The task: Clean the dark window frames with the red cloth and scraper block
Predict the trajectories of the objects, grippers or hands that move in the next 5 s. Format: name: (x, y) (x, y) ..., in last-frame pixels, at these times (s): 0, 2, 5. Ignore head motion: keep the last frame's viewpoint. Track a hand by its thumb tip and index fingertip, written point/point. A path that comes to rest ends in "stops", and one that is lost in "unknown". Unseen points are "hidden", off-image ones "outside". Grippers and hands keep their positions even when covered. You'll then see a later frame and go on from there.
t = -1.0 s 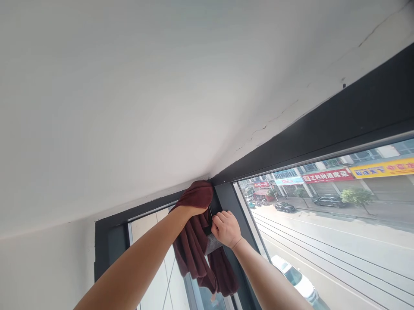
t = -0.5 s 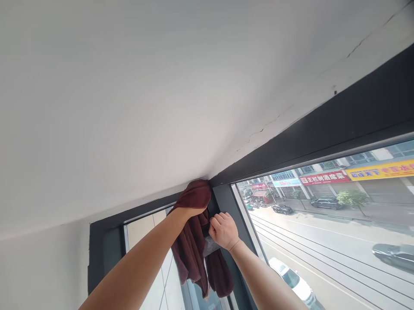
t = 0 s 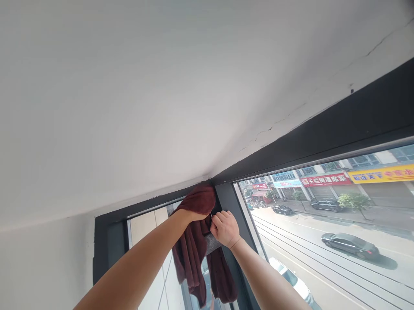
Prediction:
gray scraper block: (212, 244) (241, 279) (254, 276)
right hand: (213, 221)/(215, 225) (236, 244)/(239, 237) (239, 250)/(247, 234)

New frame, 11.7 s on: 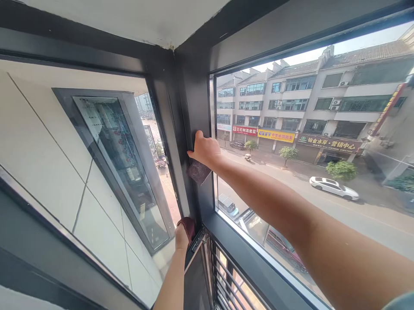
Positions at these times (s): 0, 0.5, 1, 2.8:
dark red cloth: (186, 227) (187, 228) (187, 219) (177, 170)
left hand: (187, 227)/(186, 225) (190, 225)/(189, 224) (184, 216)/(185, 215) (165, 127)/(167, 131)

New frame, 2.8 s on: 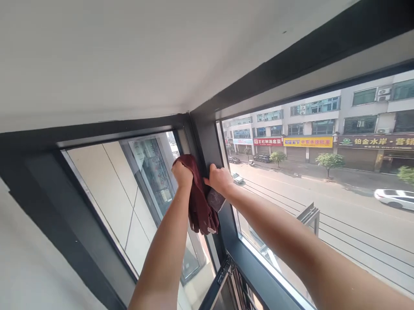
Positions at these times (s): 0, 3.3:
dark red cloth: (198, 196) (190, 184)
left hand: (187, 161)/(188, 164) (191, 141)/(190, 147)

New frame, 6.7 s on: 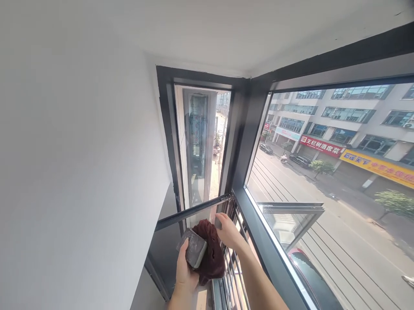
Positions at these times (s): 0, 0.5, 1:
dark red cloth: (210, 251) (212, 244) (248, 219)
gray scraper block: (193, 248) (206, 240) (221, 224)
left hand: (192, 240)/(196, 236) (201, 228)/(207, 226) (216, 213)/(223, 213)
right hand: (215, 227)/(211, 216) (208, 238)/(211, 222) (245, 214)/(247, 203)

